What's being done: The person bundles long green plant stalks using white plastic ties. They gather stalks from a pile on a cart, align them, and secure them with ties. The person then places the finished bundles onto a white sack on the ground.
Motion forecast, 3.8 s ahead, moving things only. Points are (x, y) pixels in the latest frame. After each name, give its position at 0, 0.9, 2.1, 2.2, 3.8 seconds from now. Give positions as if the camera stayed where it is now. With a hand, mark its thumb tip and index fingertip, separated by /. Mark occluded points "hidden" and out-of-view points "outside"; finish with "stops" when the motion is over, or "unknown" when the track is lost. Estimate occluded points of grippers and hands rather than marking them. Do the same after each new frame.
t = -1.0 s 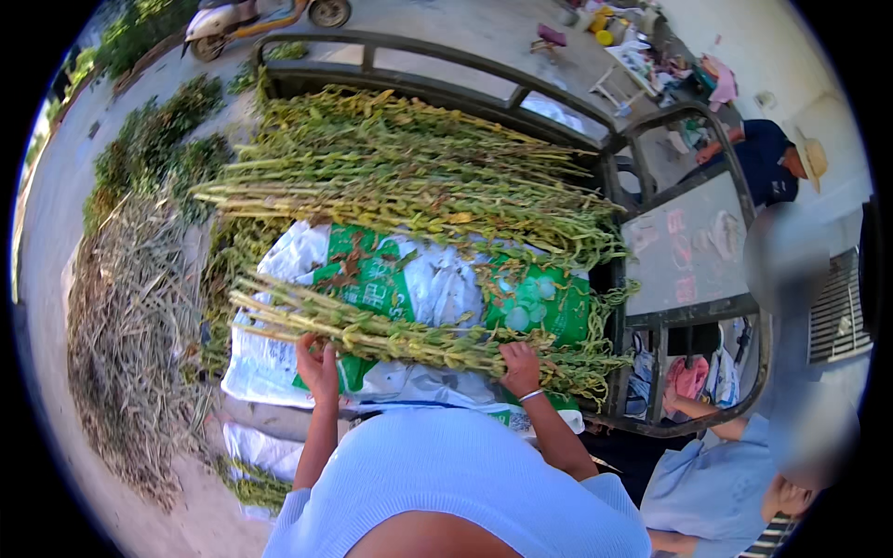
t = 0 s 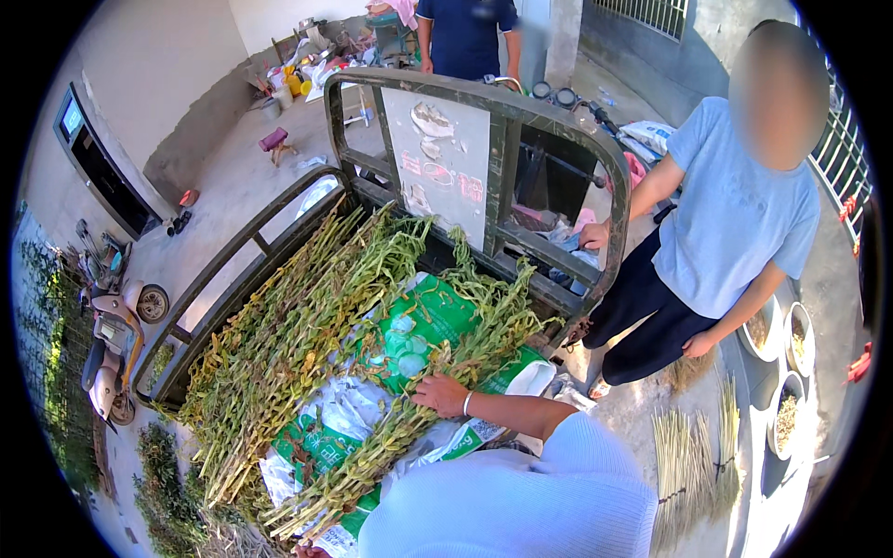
small bundle of green stalks: (405, 423) (403, 425) (403, 425) (403, 424) (359, 470)
left hand: (300, 546)/(305, 548) outside (380, 461)/(370, 440) (379, 460)/(371, 440) (393, 446)/(383, 436)
right hand: (434, 405)/(418, 400) (437, 407)/(420, 401) (429, 407)/(417, 400) (429, 406)/(417, 400) (315, 449)/(305, 443)

